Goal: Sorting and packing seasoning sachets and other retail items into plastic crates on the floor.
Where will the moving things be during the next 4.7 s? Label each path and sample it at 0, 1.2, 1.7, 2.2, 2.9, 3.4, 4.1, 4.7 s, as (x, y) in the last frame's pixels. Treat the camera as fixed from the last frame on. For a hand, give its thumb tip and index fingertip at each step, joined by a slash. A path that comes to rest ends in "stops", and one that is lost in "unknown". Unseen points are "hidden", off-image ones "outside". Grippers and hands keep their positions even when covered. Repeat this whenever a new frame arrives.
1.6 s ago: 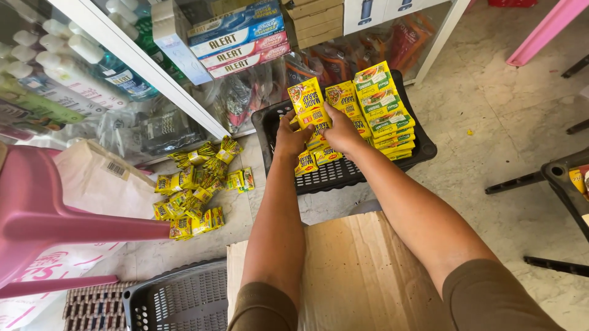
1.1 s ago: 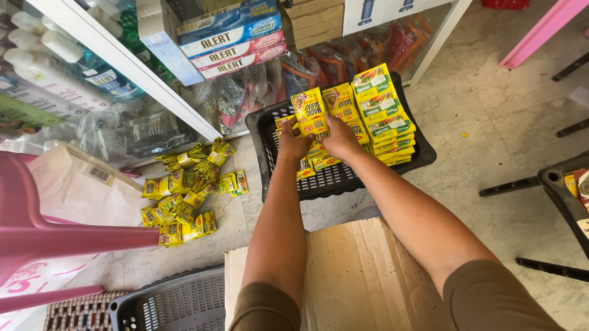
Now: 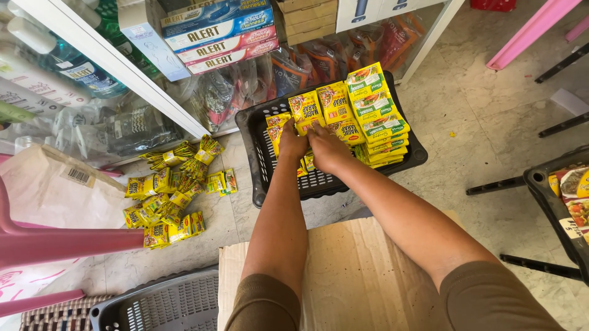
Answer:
yellow Magic Sarap sachet bundle: (179, 200) (179, 200) (179, 200) (179, 200) (179, 200) (184, 196) (179, 187) (174, 89)
left hand: (310, 131)/(292, 119) (283, 106)/(260, 96) (217, 126)/(206, 111) (142, 222)/(131, 212) (153, 213)/(148, 205) (167, 211)/(151, 197) (166, 199)/(170, 200) (171, 134)/(166, 119)

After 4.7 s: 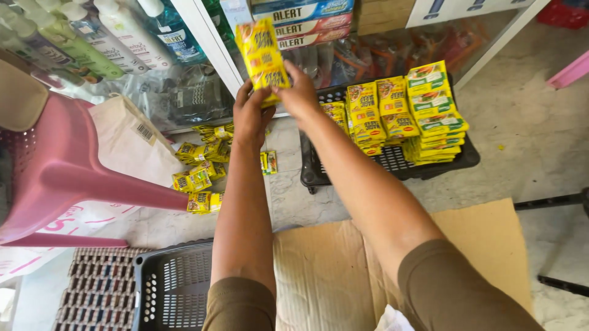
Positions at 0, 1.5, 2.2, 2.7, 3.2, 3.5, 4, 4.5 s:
yellow Magic Sarap sachet bundle: (262, 58) (335, 111) (337, 117) (340, 117) (340, 116) (341, 117) (335, 122) (335, 122)
left hand: (264, 92)/(258, 79) (339, 136)/(332, 121) (339, 138)/(337, 129) (344, 140)/(337, 128) (345, 144)/(327, 123) (344, 142)/(328, 123) (287, 123)/(270, 112) (213, 150)/(209, 144)
right hand: (272, 89)/(283, 61) (346, 138)/(345, 118) (347, 142)/(352, 128) (356, 139)/(355, 134) (353, 140)/(352, 140) (354, 139)/(354, 139) (294, 129)/(294, 118) (236, 147)/(235, 145)

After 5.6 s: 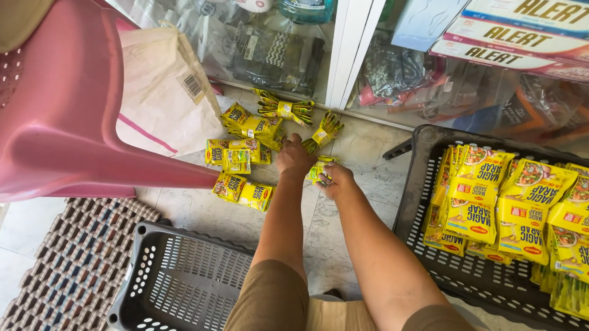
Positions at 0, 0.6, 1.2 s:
yellow Magic Sarap sachet bundle: (310, 150) (311, 169) (340, 97)
left hand: (313, 158)/(296, 140) (317, 156)/(315, 159) (342, 148)/(339, 134)
right hand: (326, 166)/(326, 162) (324, 159)/(322, 159) (350, 149)/(354, 128)

